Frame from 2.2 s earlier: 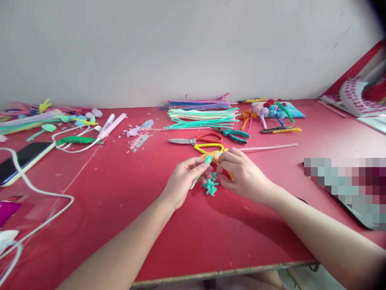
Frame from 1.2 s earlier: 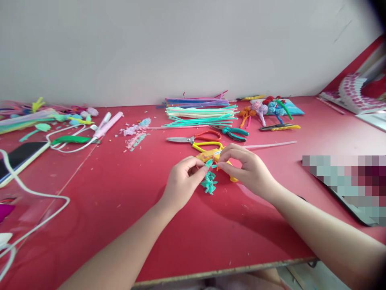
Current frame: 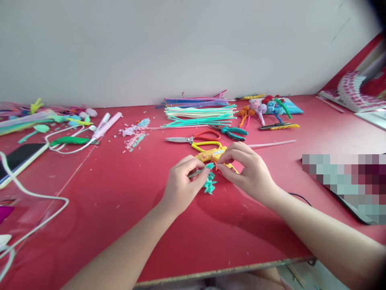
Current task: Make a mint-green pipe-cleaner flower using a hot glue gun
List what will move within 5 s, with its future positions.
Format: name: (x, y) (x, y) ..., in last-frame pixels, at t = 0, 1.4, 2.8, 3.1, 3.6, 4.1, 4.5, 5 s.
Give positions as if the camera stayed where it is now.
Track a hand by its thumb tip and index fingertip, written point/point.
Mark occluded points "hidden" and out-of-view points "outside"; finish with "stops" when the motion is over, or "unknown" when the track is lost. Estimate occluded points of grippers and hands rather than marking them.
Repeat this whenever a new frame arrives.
mint-green pipe-cleaner flower with stem: (207, 168) (208, 170) (189, 147) stops
yellow hot glue gun: (214, 155) (214, 155) (225, 139) (230, 145) (230, 150) stops
left hand: (208, 170)/(205, 175) (208, 172)/(209, 176) (186, 151)/(191, 158) (189, 152)/(190, 161) (190, 153)/(188, 164) stops
right hand: (220, 165)/(222, 168) (218, 168)/(221, 172) (228, 151)/(228, 151) (237, 159)/(232, 163) (224, 154)/(226, 167) (223, 153)/(230, 169) (223, 153)/(233, 170) (224, 152)/(233, 170)

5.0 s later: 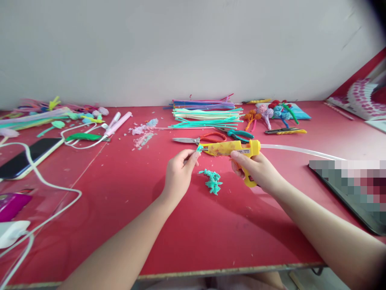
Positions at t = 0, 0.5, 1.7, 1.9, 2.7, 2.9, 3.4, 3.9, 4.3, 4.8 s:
mint-green pipe-cleaner flower with stem: (198, 150) (199, 150) (197, 149) (200, 150) (204, 153) (203, 153) (204, 153) (207, 157) (215, 165) (216, 167)
yellow hot glue gun: (238, 151) (238, 151) (224, 152) stops
small mint-green pipe-cleaner petal: hidden hidden hidden hidden hidden hidden hidden (217, 172) (219, 164) (219, 165)
left hand: (199, 154)/(197, 164) (199, 154)/(197, 164) (197, 152)/(197, 163) (199, 154)/(199, 164) (203, 156)/(202, 166) (204, 157)/(202, 166) (205, 157)/(203, 167) (207, 159)/(206, 167) (214, 167)/(214, 172) (215, 169)/(215, 175)
right hand: (231, 153)/(240, 171) (231, 152)/(240, 171) (227, 161)/(238, 167) (228, 159)/(236, 161) (216, 183)/(213, 185) (224, 185)/(217, 186) (222, 189)/(214, 192) (220, 172)/(217, 173) (224, 165)/(223, 166) (224, 166)/(225, 168)

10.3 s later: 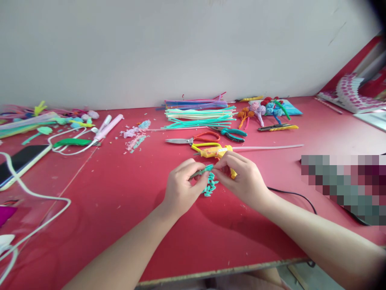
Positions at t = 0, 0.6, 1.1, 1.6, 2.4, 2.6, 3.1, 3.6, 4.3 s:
mint-green pipe-cleaner flower with stem: (206, 169) (206, 169) (209, 164) (211, 166) (211, 177) stops
left hand: (207, 173)/(208, 176) (207, 173)/(207, 177) (207, 168)/(211, 168) (210, 170)/(216, 166) (213, 182)/(221, 173) (212, 184)/(221, 174) (212, 183)/(223, 169) (212, 183)/(222, 172) (213, 183)/(220, 175)
right hand: (218, 170)/(219, 175) (218, 171)/(219, 174) (222, 165)/(221, 163) (211, 173)/(210, 177) (213, 177)/(215, 186) (213, 178)/(211, 185) (214, 176)/(213, 184) (213, 178)/(212, 185) (215, 177)/(214, 179)

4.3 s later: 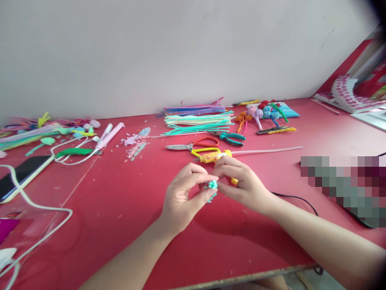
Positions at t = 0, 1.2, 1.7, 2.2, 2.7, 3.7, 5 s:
mint-green pipe-cleaner flower with stem: (212, 185) (212, 185) (205, 171) (197, 166) (187, 165) (184, 168) (191, 173)
yellow hot glue gun: (218, 156) (218, 156) (218, 156) (218, 156) (219, 159) (230, 149) (227, 171)
left hand: (212, 190)/(219, 182) (214, 189)/(219, 182) (208, 178)/(207, 170) (201, 170)/(201, 168) (185, 159)/(191, 156) (185, 162)/(188, 164) (189, 169)/(194, 171)
right hand: (215, 183)/(214, 186) (214, 183)/(212, 186) (213, 180)/(214, 185) (211, 179)/(208, 179) (221, 165)/(234, 168) (222, 159)/(220, 161) (218, 179)/(221, 190)

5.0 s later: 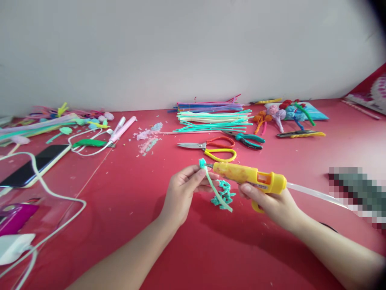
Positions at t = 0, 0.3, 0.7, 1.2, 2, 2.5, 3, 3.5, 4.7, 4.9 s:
mint-green pipe-cleaner flower with stem: (208, 175) (208, 175) (208, 175) (208, 175) (208, 174) (206, 174) (198, 172) (204, 176) (221, 191) (221, 192)
yellow hot glue gun: (253, 178) (253, 178) (254, 178) (254, 178) (254, 177) (251, 178) (242, 159) (240, 155) stops
left hand: (207, 171)/(211, 173) (206, 171)/(211, 173) (206, 171)/(210, 173) (206, 171)/(211, 173) (206, 171)/(211, 174) (205, 169)/(211, 172) (199, 164)/(204, 167) (207, 169)/(211, 171) (221, 184)/(230, 187) (221, 185)/(232, 188)
right hand: (240, 186)/(242, 197) (241, 186)/(244, 197) (239, 185)/(247, 196) (240, 187)/(250, 198) (240, 186)/(242, 195) (239, 187)/(229, 184) (240, 173)/(241, 172) (238, 174)/(236, 174) (232, 186)/(229, 191) (233, 184)/(228, 186)

